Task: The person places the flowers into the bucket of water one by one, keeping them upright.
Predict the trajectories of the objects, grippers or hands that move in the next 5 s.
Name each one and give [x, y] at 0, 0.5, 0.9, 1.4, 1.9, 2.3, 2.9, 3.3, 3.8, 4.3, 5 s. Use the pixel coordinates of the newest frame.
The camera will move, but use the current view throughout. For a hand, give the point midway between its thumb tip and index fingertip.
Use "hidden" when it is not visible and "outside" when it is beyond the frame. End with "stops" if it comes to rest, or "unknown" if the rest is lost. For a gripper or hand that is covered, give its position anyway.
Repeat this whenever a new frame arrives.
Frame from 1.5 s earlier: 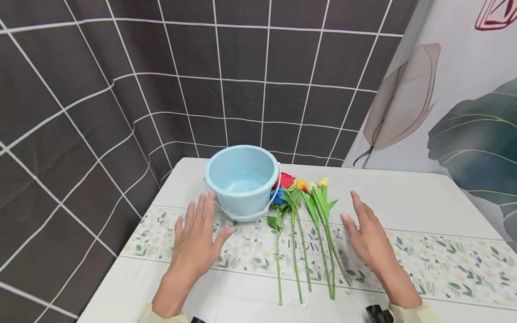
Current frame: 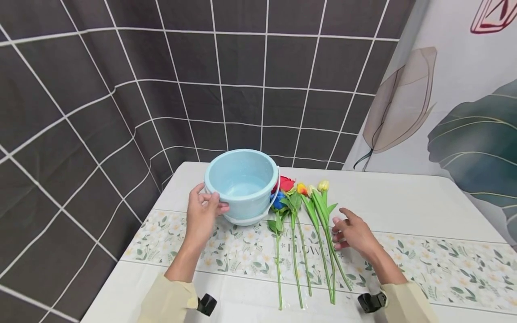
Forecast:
pale yellow tulip: [327, 224] [327, 224] [327, 224] [329, 223] [331, 222] [332, 214] [324, 186] [311, 158] [292, 136] [278, 135] [250, 152]
right hand: [342, 214] [335, 220] [332, 227] [335, 226] [337, 226] [337, 219] [327, 193] [312, 166] [292, 142] [277, 142] [252, 159]

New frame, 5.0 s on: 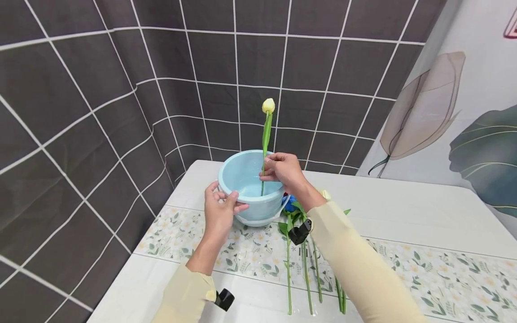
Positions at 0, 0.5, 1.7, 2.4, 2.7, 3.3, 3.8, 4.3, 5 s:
pale yellow tulip: [265, 153] [260, 160] [258, 166] stops
cream white tulip: [338, 269] [338, 269] [338, 269] [338, 269] [338, 269] [338, 269] [338, 269] [338, 269] [352, 236]
right hand: [267, 160] [263, 171] [317, 156] [366, 193] [372, 207] [355, 229] [351, 237] [347, 242] [345, 246]

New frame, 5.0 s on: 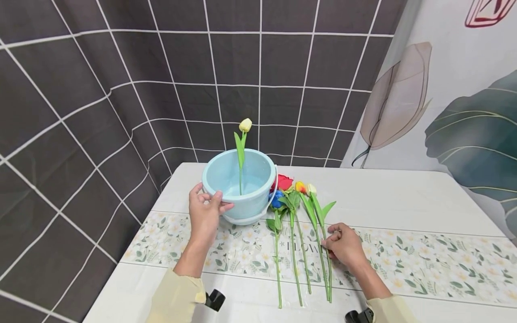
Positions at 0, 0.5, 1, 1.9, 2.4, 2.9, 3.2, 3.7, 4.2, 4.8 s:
cream white tulip: [323, 227] [323, 227] [326, 218] [320, 177] [306, 154] [292, 136] [284, 133] [274, 134] [264, 141] [256, 147]
right hand: [330, 238] [329, 236] [332, 227] [323, 187] [307, 163] [291, 145] [283, 139] [273, 143] [264, 150] [257, 157]

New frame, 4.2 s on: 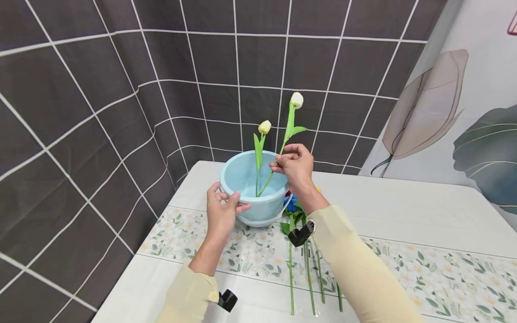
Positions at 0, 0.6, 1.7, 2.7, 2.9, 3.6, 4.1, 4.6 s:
cream white tulip: [284, 144] [275, 149] [278, 160] stops
orange-red tulip: [339, 294] [339, 294] [339, 294] [339, 294] [339, 294] [339, 294] [339, 294] [334, 234]
right hand: [283, 153] [276, 159] [265, 164] [345, 173] [356, 191] [353, 243] [339, 248] [336, 250]

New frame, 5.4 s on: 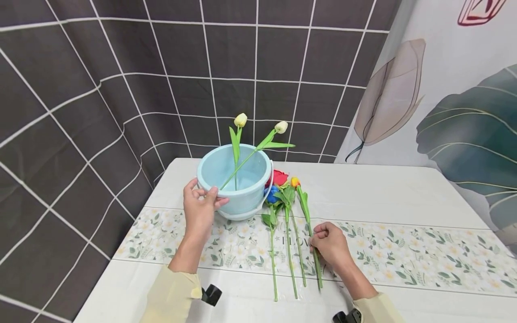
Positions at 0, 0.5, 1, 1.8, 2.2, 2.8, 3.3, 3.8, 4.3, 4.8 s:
orange-red tulip: [309, 222] [310, 220] [323, 211] [321, 156] [305, 137] [288, 130] [274, 134] [266, 142] [264, 153] [264, 153]
right hand: [317, 237] [316, 231] [321, 219] [312, 165] [293, 148] [275, 142] [264, 147] [258, 156] [246, 165] [254, 155]

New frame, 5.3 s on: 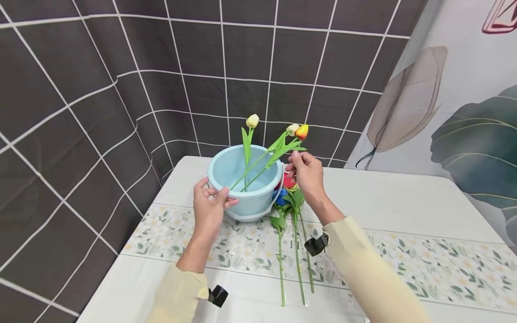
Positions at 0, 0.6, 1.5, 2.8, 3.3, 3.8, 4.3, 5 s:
right hand: [294, 156] [315, 171] [319, 199] [321, 209] stops

